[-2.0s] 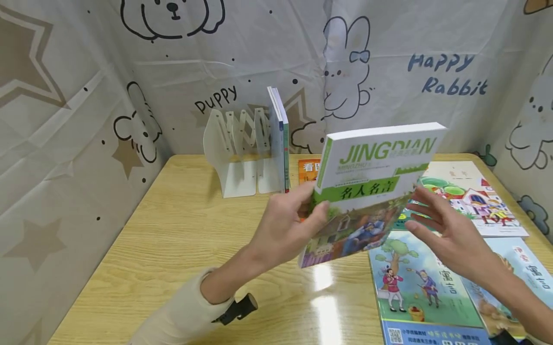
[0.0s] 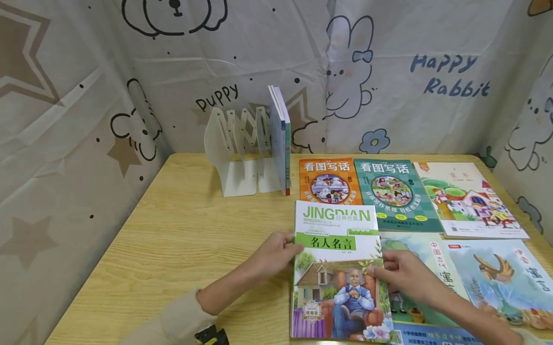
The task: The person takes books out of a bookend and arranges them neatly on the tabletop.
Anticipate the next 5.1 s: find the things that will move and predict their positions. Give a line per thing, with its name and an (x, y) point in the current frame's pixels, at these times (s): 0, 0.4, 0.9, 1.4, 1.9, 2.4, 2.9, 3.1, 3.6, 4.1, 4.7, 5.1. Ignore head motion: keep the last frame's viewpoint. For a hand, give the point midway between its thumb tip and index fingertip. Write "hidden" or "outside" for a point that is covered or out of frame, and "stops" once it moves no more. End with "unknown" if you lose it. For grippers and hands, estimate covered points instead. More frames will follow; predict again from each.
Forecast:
green and white JINGDIAN book: (339, 268) (340, 274) (337, 283) (335, 288) (334, 288) (334, 289) stops
light blue illustrated storybook: (278, 141) (278, 141) (278, 141) (278, 141) (278, 141) (278, 141) (278, 141) (278, 141) (278, 141) (278, 137) (279, 142) (272, 151)
left hand: (291, 248) (299, 251) (298, 258) (292, 267) (290, 271) (285, 273) (286, 270) (287, 245) (274, 161) (277, 148) (279, 153) (270, 165)
right hand: (371, 265) (368, 270) (365, 277) (362, 284) (363, 287) (363, 287) (363, 289) (365, 289) (361, 273) (363, 270) (367, 260) (367, 249)

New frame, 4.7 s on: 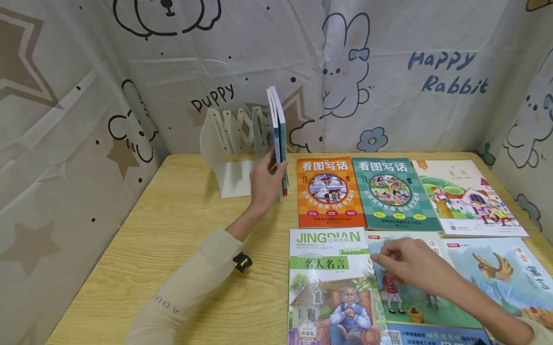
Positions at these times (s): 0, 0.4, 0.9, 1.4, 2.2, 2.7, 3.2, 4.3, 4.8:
light blue illustrated storybook: (276, 142) (268, 151) (263, 166) (279, 167) (324, 197) (299, 218) (276, 245) (250, 278) (249, 285)
left hand: (276, 154) (267, 165) (255, 177) (257, 185) (281, 205) (260, 207) (244, 224) (224, 256) (221, 267)
right hand: (365, 261) (365, 250) (358, 226) (354, 209) (349, 199) (336, 224) (315, 245) (283, 279) (280, 285)

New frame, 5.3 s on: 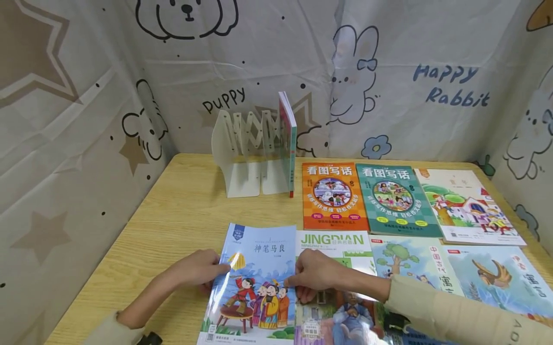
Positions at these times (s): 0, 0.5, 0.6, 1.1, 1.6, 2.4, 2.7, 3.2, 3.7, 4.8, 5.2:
light blue illustrated storybook: (254, 285) (253, 284) (254, 284) (260, 296) stops
teal book with white border: (289, 145) (289, 145) (289, 145) (289, 145) (289, 145) (288, 144) (282, 149) (275, 155) (273, 156) (269, 203) (243, 224)
left hand: (223, 270) (218, 272) (218, 272) (239, 220) (281, 162) (288, 149) (276, 157) (262, 158) (252, 163) (230, 200) (203, 199)
right hand: (285, 284) (286, 286) (287, 287) (303, 260) (305, 248) (309, 242) (310, 241) (312, 229) (311, 198) (300, 203) (277, 223)

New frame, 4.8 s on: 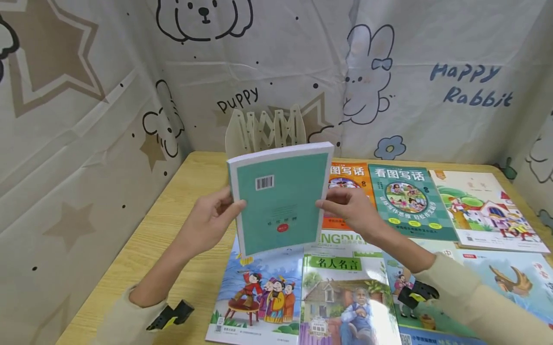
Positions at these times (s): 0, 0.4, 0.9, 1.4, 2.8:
teal book with white border: (280, 199) (254, 219) (229, 240) (212, 256) (192, 267)
left hand: (242, 195) (216, 195) (201, 209) (192, 223) (178, 237)
right hand: (310, 201) (287, 220) (260, 240) (244, 259) (225, 261)

